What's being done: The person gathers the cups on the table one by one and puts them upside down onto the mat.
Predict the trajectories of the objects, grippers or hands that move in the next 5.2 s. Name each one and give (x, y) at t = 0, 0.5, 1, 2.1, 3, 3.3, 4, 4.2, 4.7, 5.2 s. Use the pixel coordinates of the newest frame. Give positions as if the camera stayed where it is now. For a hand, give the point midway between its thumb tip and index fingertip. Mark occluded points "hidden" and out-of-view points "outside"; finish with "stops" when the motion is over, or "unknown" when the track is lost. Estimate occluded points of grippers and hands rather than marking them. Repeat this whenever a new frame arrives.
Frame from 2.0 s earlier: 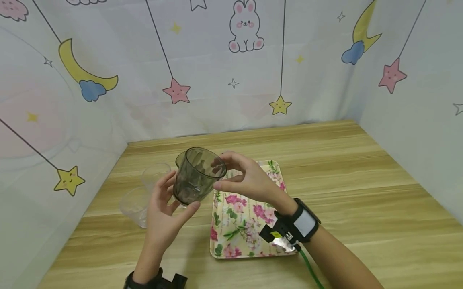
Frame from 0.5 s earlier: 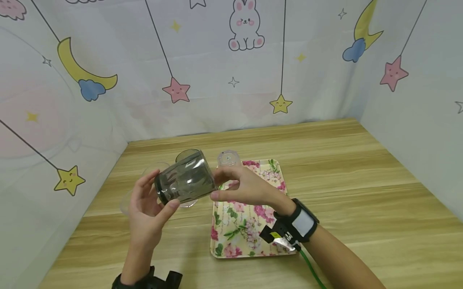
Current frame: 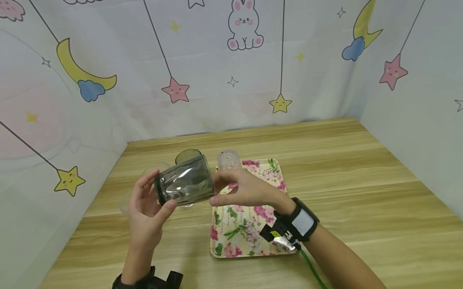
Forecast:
smoky gray translucent cup: (186, 181) (188, 184) (193, 189) (200, 193) (197, 196) (197, 196) (196, 195) (196, 194) (199, 193) (206, 196)
left hand: (166, 184) (170, 187) (175, 189) (181, 189) (181, 191) (180, 192) (179, 195) (179, 193) (181, 191) (193, 193)
right hand: (204, 194) (207, 179) (193, 185) (190, 200) (187, 199) (188, 199) (190, 198) (191, 198) (195, 194) (196, 186)

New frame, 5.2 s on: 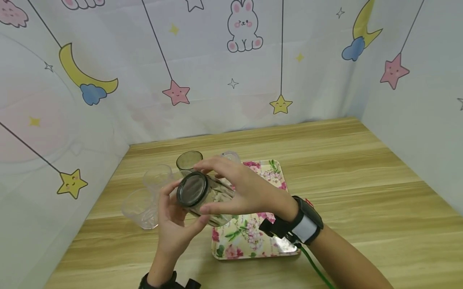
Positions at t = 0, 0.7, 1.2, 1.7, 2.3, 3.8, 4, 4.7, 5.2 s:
smoky gray translucent cup: (205, 197) (214, 196) (222, 191) (226, 191) (229, 192) stops
left hand: (193, 194) (203, 194) (212, 188) (218, 189) (220, 189) (223, 187) (224, 186) (214, 179) (189, 159)
right hand: (195, 188) (202, 190) (211, 183) (218, 184) (219, 185) (222, 182) (222, 182) (216, 174) (196, 162)

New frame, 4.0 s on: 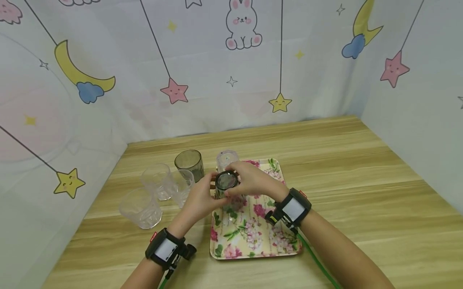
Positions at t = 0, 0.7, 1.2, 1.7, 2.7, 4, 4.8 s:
smoky gray translucent cup: (190, 166) (190, 166) (190, 166) (190, 166) (188, 165) (188, 165) (184, 155)
left hand: (223, 185) (212, 179) (187, 158) (179, 154) (179, 157) (180, 157) (174, 145)
right hand: (221, 181) (215, 173) (194, 161) (191, 166) (187, 167) (191, 168) (189, 154)

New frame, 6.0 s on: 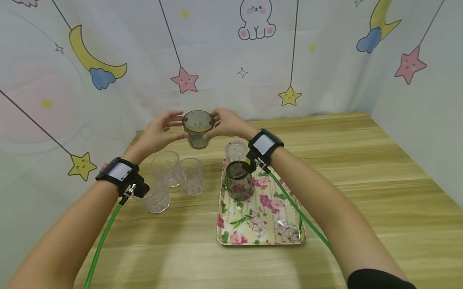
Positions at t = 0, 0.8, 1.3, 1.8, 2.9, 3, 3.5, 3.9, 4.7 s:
smoky gray translucent cup: (198, 129) (202, 125) (206, 124) (210, 124) (224, 133) (224, 133) (226, 130) stops
left hand: (183, 124) (186, 124) (185, 120) (191, 124) (203, 132) (203, 132) (218, 140) (220, 141) (211, 138)
right hand: (203, 128) (207, 123) (211, 119) (216, 120) (229, 129) (229, 129) (234, 125) (234, 128) (238, 131)

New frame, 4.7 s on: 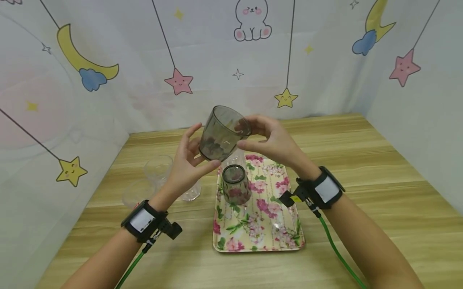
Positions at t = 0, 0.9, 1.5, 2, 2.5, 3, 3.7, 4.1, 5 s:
smoky gray translucent cup: (223, 134) (222, 135) (223, 139) (225, 143) (228, 147) (228, 150) (229, 153) (230, 157) (231, 157)
left hand: (206, 142) (202, 141) (201, 143) (203, 143) (205, 144) (206, 146) (209, 150) (211, 153) (211, 149)
right hand: (235, 135) (236, 144) (236, 151) (235, 157) (234, 161) (233, 164) (231, 149) (222, 154) (226, 154)

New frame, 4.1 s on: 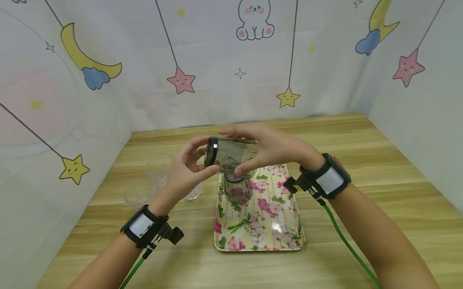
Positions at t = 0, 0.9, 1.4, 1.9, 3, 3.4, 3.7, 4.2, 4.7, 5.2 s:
smoky gray translucent cup: (231, 156) (233, 156) (232, 152) (230, 155) (231, 166) (232, 167) (234, 175) (233, 190) (235, 202) (234, 207)
left hand: (212, 152) (212, 148) (211, 144) (213, 151) (219, 155) (218, 157) (218, 167) (220, 184) (222, 195) (222, 200)
right hand: (224, 153) (228, 153) (231, 146) (231, 148) (232, 152) (232, 154) (231, 163) (230, 180) (231, 191) (230, 198)

